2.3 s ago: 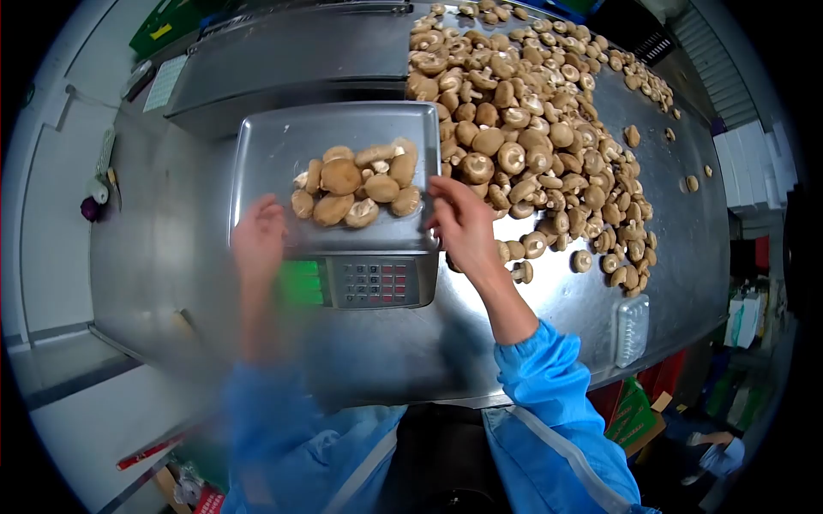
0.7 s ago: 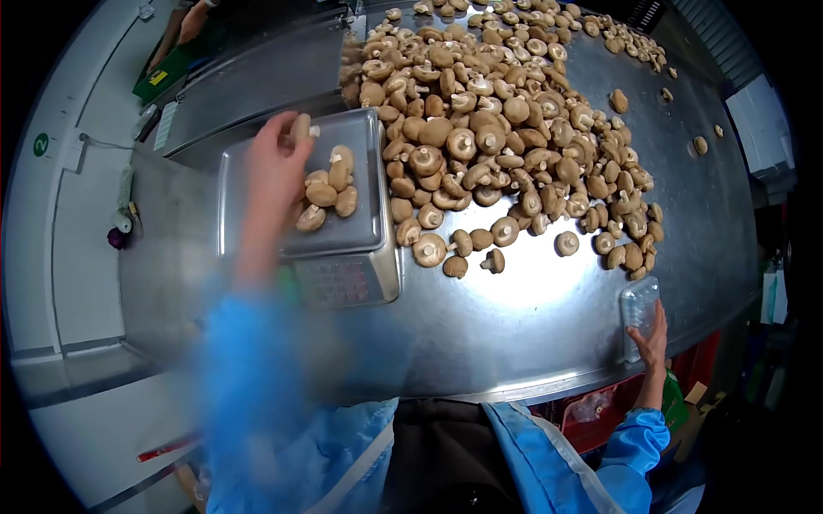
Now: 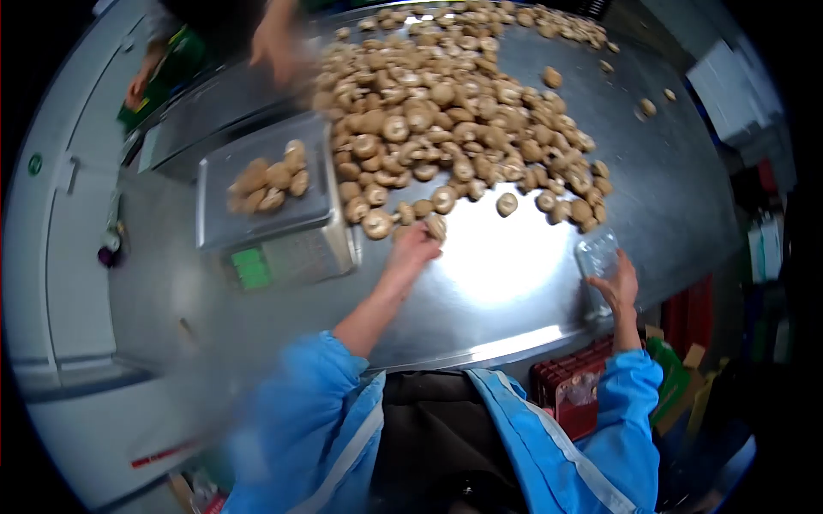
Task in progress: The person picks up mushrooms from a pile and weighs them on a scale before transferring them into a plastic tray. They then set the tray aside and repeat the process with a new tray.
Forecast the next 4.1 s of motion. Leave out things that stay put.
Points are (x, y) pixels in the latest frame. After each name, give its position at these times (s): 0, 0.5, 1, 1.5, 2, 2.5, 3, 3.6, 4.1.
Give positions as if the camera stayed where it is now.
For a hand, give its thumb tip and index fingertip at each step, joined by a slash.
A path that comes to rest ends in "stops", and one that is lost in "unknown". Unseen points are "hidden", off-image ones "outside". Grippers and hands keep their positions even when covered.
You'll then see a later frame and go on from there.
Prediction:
clear plastic tray: (599, 270) (601, 267) (611, 276) (431, 298) (442, 242) (469, 178) (455, 209) (301, 197) (272, 194)
brown shiitake mushroom: (435, 227) (487, 230) (487, 230) (487, 230) (487, 230) hidden hidden hidden hidden
left hand: (438, 245)/(433, 227) (448, 277)/(444, 263) (425, 288)/(427, 273) (402, 290)/(403, 292) (408, 243)/(404, 236) (441, 178)/(445, 175) (425, 226)/(423, 207) (266, 218)/(266, 198) (224, 213)/(221, 194)
right hand: (592, 282)/(620, 251) (592, 280)/(621, 253) (599, 281)/(602, 268) (470, 303)/(469, 289) (482, 240)/(476, 228) (508, 169)/(506, 161) (502, 208)/(502, 194) (350, 209)/(359, 188) (316, 212)/(331, 184)

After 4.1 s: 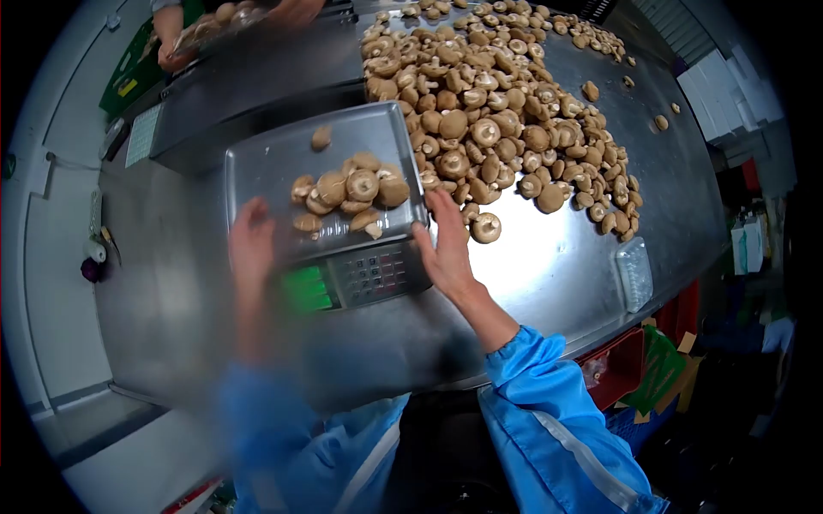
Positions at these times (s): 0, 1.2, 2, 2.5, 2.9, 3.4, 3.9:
brown shiitake mushroom: hidden (464, 205) (475, 213) (389, 203) (396, 217) stops
left hand: (269, 222)/(262, 197) (324, 239)/(321, 211) (329, 228)/(305, 188) (336, 221)/(310, 180) (341, 218)/(314, 176) (344, 216)/(316, 176) (358, 296)/(354, 275)
right hand: (416, 226)/(431, 193) (348, 235)/(334, 209) (468, 223)/(476, 205) (401, 211)/(398, 183) (391, 215)/(388, 174) (400, 220)/(413, 176) (600, 280)/(602, 281)

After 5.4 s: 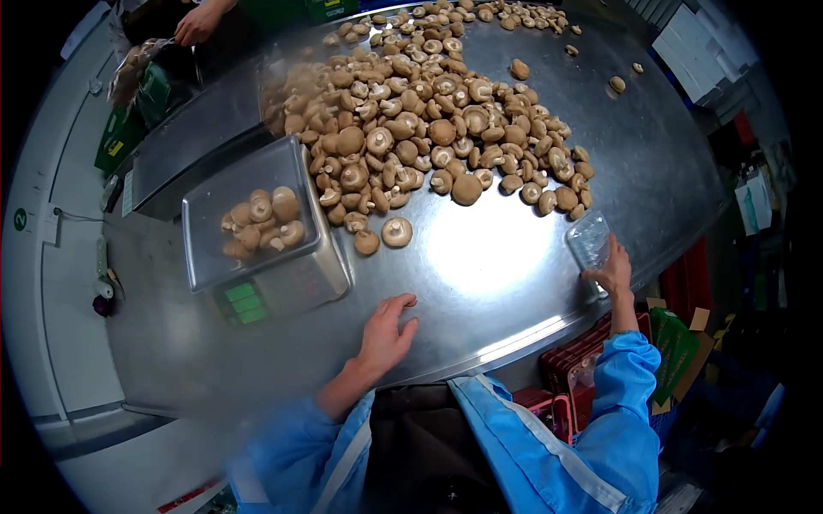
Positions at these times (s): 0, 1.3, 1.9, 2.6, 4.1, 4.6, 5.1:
clear plastic tray: (592, 251) (396, 306) (395, 233) (384, 181) (425, 291) (422, 278) (422, 278)
left hand: (413, 322)/(413, 300) (363, 309)/(368, 304) (367, 259)/(367, 252) (367, 207)/(361, 193) (376, 330)/(366, 295) (420, 305)/(413, 266) (420, 298)/(404, 257)
right hand: (589, 275)/(613, 235) (441, 289)/(439, 270) (433, 232)/(430, 217) (433, 177)/(431, 168) (478, 303)/(485, 280) (450, 301)/(460, 272) (443, 289)/(450, 267)

